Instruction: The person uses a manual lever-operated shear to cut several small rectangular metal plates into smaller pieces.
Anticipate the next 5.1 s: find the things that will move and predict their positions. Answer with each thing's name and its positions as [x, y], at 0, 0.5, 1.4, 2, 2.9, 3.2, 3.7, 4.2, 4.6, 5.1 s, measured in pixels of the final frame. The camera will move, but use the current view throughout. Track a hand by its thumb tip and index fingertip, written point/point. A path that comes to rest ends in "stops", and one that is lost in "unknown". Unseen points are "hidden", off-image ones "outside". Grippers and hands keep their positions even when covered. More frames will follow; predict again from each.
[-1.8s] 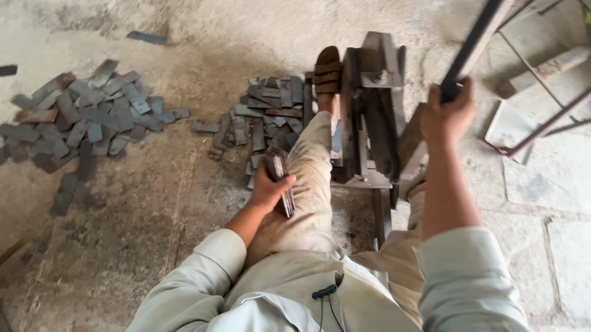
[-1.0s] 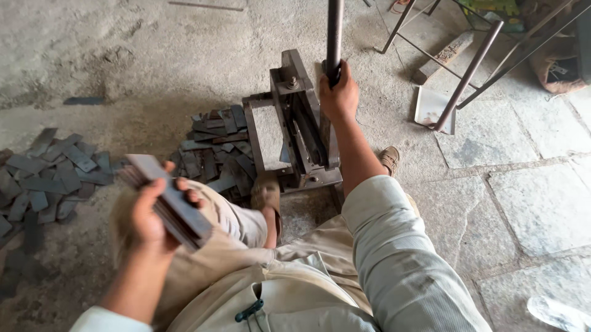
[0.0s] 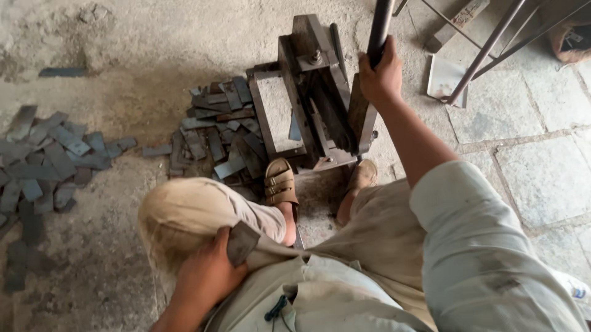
long steel shear lever: [377, 46] [387, 46] [382, 47] [373, 40] [367, 44] [358, 45] [366, 48] [371, 47] [375, 53] [374, 53]
stack of rectangular metal plates: [238, 244] [205, 248] [211, 264] [217, 269] [206, 261] [207, 291] [225, 275] [191, 226] [226, 219] [218, 215]
left hand: [246, 266]/[228, 224] [218, 263]/[194, 229] [225, 278]/[204, 238] [229, 284]/[215, 239] [224, 281]/[190, 237] [217, 329]/[194, 280] [222, 304]/[207, 270] [203, 248]/[172, 214] [226, 233]/[209, 202] [228, 238]/[200, 190]
right hand: [361, 53]/[376, 45] [362, 68]/[372, 52] [357, 65]/[368, 40] [352, 57]/[360, 35] [345, 58]/[355, 36] [336, 56]/[349, 36] [346, 61]/[355, 43] [350, 64]/[356, 44] [353, 67]/[358, 48] [349, 64]/[354, 50]

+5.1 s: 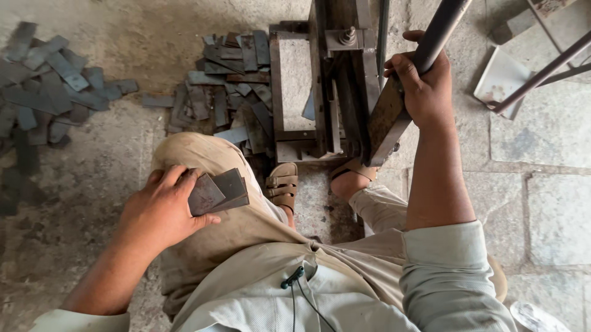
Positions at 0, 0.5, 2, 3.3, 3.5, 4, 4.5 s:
long steel shear lever: [429, 48] [431, 46] [433, 28] outside outside [527, 149] outside
stack of rectangular metal plates: [212, 193] [204, 188] [173, 206] stops
rectangular grey metal plate: hidden hidden [317, 167] [318, 98] [319, 98] [318, 87] [310, 104]
left hand: [216, 224]/[195, 166] [213, 223]/[186, 158] [316, 188]/[308, 187] [322, 117]/[309, 87] [322, 117]/[310, 87] [322, 116]/[306, 94] [318, 121]/[302, 106]
right hand: [395, 56]/[406, 37] [398, 56]/[407, 40] [395, 59]/[402, 46] outside/[439, 3] outside/[441, 2] [476, 126]/[477, 137] outside/[448, 19]

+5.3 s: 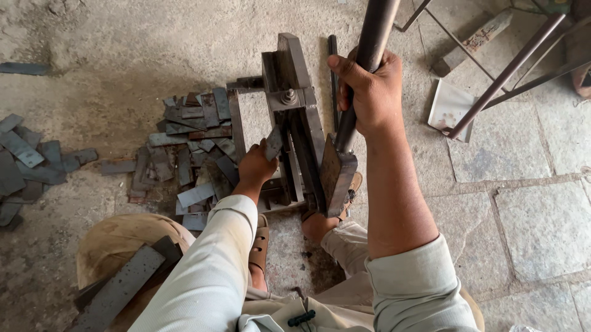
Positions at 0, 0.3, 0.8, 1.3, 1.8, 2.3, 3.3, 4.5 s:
long steel shear lever: [369, 55] [371, 53] [393, 84] [420, 112] [442, 246] [402, 81] [373, 57] [368, 54]
stack of rectangular metal plates: [125, 284] [125, 284] [125, 284] [125, 284] [125, 284] [125, 284] [136, 281] [125, 272]
rectangular grey metal plate: [273, 144] [273, 142] [273, 142] [275, 146] [273, 146] [248, 142] hidden hidden
rectangular grey metal plate: hidden hidden hidden hidden hidden hidden [131, 271] [273, 138]
left hand: [276, 158]/[262, 136] [277, 158]/[262, 137] [276, 157]/[262, 137] [278, 162]/[266, 144] [277, 158]/[264, 142] [257, 157]/[242, 155] [126, 307]/[109, 265] [280, 151]/[265, 134]
right hand: [331, 57]/[352, 78] [332, 56]/[353, 77] [349, 93]/[364, 106] [369, 123]/[378, 132] [391, 212]/[397, 226] [359, 92]/[371, 104] [339, 56]/[355, 72] [329, 55]/[349, 73]

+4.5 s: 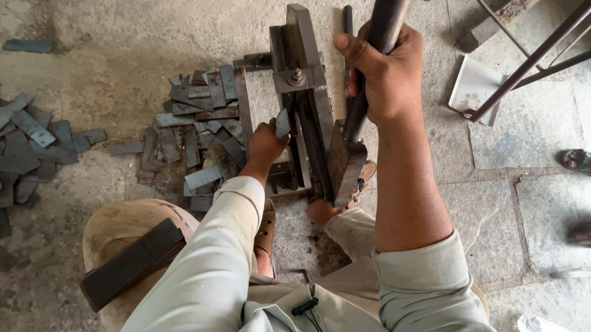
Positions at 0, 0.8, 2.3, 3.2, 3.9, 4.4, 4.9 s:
long steel shear lever: [383, 37] [380, 36] [446, 147] [386, 25] [441, 277] [393, 18] [392, 25]
rectangular grey metal plate: [282, 124] [283, 123] [279, 127] [282, 126] [284, 130] [202, 95] hidden
left hand: [289, 138]/[274, 119] [290, 138]/[275, 119] [281, 138]/[271, 130] [288, 146]/[273, 116] [290, 143]/[274, 118] [217, 117]/[201, 117] [123, 253]/[111, 227]
right hand: [339, 38]/[361, 59] [335, 34]/[355, 54] [384, 139]/[393, 150] [342, 31]/[361, 46] [416, 227]/[416, 244] [351, 31]/[366, 49] [348, 38]/[365, 58]

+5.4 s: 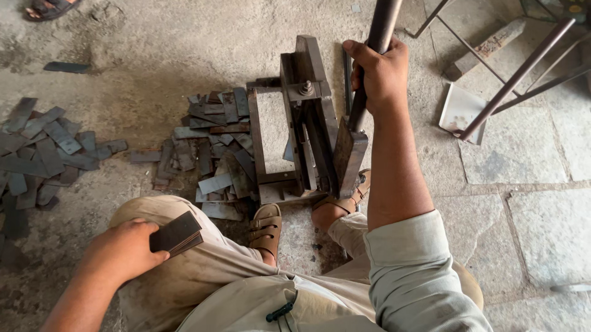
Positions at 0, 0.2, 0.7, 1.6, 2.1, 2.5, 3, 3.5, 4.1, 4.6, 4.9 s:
long steel shear lever: [379, 39] [379, 37] [377, 35] [365, 69] [364, 74] [362, 80] [419, 86] [446, 159] [401, 68] [386, 53] [380, 51]
rectangular dark metal plate: [174, 231] [193, 207] [293, 149] [292, 133] [292, 134] [294, 133] [292, 133] [292, 131] [285, 162] [290, 133] [289, 133]
left hand: [166, 257]/[154, 232] [189, 232]/[176, 197] [300, 162]/[285, 147] [299, 146]/[283, 130] [300, 145]/[283, 130] [300, 145]/[284, 130] [300, 146]/[286, 132] [299, 145]/[285, 133] [281, 157]/[281, 160] [293, 149]/[282, 129] [293, 148]/[283, 128]
right hand: [348, 44]/[362, 56] [348, 41]/[364, 54] [344, 39]/[359, 55] [352, 43]/[354, 51] [356, 47]/[357, 54] [358, 44]/[358, 55] [380, 85]/[392, 95] [401, 145]/[415, 157] [367, 68]/[381, 82] [354, 51]/[370, 65] [351, 44]/[366, 60]

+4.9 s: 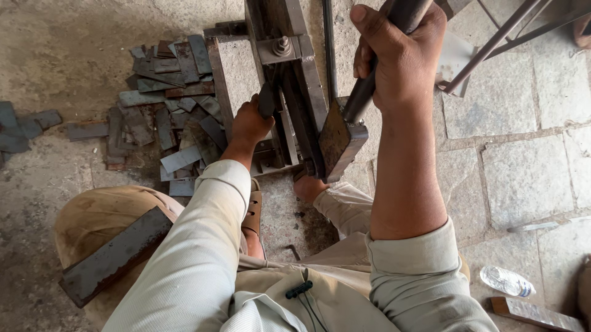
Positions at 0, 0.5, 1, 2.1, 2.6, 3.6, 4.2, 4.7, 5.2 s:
long steel shear lever: [402, 20] [471, 176] [468, 118] [396, 24] [390, 34] [386, 26] [366, 54] [359, 63] [372, 77]
stack of rectangular metal plates: [117, 255] [117, 255] [117, 255] [145, 247] [117, 259] [117, 259] [117, 259] [130, 245] [139, 243]
rectangular dark metal plate: [266, 100] [267, 106] [226, 89] hidden hidden hidden hidden hidden hidden
rectangular grey metal plate: hidden hidden hidden [147, 247] [223, 193] [257, 149] [267, 167] [264, 180] [264, 180]
left hand: [272, 119]/[257, 94] [274, 123]/[261, 100] [235, 88]/[221, 88] [130, 286]/[112, 250] [214, 220]/[204, 190] [269, 163]/[250, 161] [276, 144]/[258, 135] [133, 288]/[90, 230] [129, 295]/[109, 251]
right hand: [360, 7]/[379, 32] [421, 154]/[434, 173] [403, 111]/[428, 125] [359, 14]/[373, 34] [366, 9]/[367, 21] [352, 4]/[352, 19] outside/[356, 20] [369, 18]/[373, 30] [383, 10]/[374, 25]

